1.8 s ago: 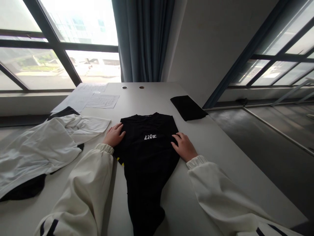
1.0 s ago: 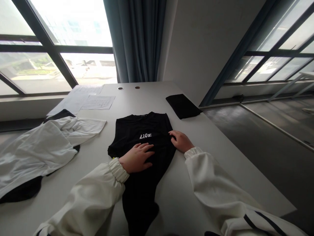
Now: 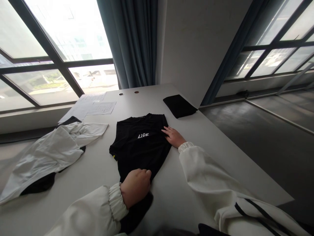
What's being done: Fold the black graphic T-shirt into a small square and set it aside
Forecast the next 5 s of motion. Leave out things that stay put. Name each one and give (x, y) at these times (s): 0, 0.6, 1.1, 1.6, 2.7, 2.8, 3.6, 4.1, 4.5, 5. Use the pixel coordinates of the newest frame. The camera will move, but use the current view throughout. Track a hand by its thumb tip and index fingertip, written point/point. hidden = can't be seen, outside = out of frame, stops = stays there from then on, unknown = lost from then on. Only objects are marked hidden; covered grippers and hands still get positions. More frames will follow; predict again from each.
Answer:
black graphic T-shirt: (141, 156) (147, 158) (146, 160) (150, 161) (145, 161) (144, 162) (143, 160) (143, 157) (140, 155) (139, 155)
left hand: (150, 184)/(150, 187) (152, 131)/(155, 126) (149, 129)/(153, 126) (165, 130)/(165, 127) (124, 134)/(122, 128) (124, 131)/(122, 126) (121, 125)/(122, 124) (121, 123)/(121, 120) (118, 120)/(118, 117) (117, 152)/(112, 156)
right hand: (165, 136)/(161, 130) (168, 135)/(163, 133) (170, 138)/(165, 138) (175, 135)/(171, 135) (157, 123)/(161, 117) (157, 122)/(162, 116) (162, 117)/(160, 117) (162, 117)/(160, 114) (162, 116)/(161, 115) (169, 133)/(171, 128)

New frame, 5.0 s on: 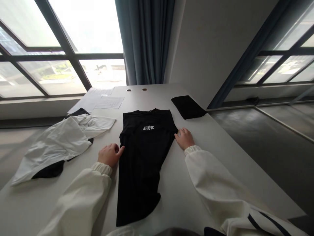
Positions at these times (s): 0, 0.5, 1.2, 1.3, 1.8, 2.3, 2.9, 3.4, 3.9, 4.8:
black graphic T-shirt: (144, 152) (143, 152) (142, 153) (143, 153) (142, 155) (142, 157) (144, 161) (147, 164) (149, 165) (150, 170)
left hand: (123, 147)/(118, 150) (121, 158)/(119, 161) (123, 158)/(120, 162) (123, 159)/(120, 162) (118, 161)/(114, 156) (115, 182)/(116, 181) (107, 192)/(108, 185) (102, 195)/(102, 190) (102, 203)/(102, 196) (112, 181)/(111, 181)
right hand: (175, 133)/(177, 129) (175, 129)/(176, 125) (167, 150)/(166, 146) (168, 149)/(166, 146) (172, 146)/(173, 141) (170, 154)/(170, 152) (177, 182)/(173, 169) (202, 198)/(194, 187) (201, 203)/(196, 194) (191, 174)/(189, 169)

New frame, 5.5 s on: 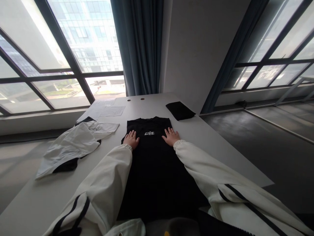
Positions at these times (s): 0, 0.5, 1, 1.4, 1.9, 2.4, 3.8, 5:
black graphic T-shirt: (153, 159) (152, 160) (152, 160) (152, 155) (151, 152) stops
left hand: (139, 138)/(136, 132) (135, 129)/(133, 129) unknown
right hand: (162, 136)/(166, 130) (167, 129)/(167, 126) (170, 126)/(167, 123) (166, 122)/(165, 119) (166, 124)/(166, 118) (172, 141)/(168, 135) (180, 190)/(173, 172) (202, 177)/(196, 178)

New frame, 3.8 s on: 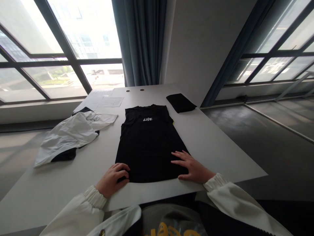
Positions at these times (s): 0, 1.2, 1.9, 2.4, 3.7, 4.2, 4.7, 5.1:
left hand: (127, 179)/(127, 180) (117, 178)/(120, 178) (105, 185)/(114, 186) (122, 171)/(118, 173) (125, 148)/(124, 139) stops
right hand: (177, 179)/(171, 163) (199, 167)/(194, 168) (203, 174)/(200, 178) (188, 158)/(183, 157) (163, 137)/(166, 129) (175, 138)/(172, 132) (180, 141)/(176, 135) (180, 141)/(176, 135)

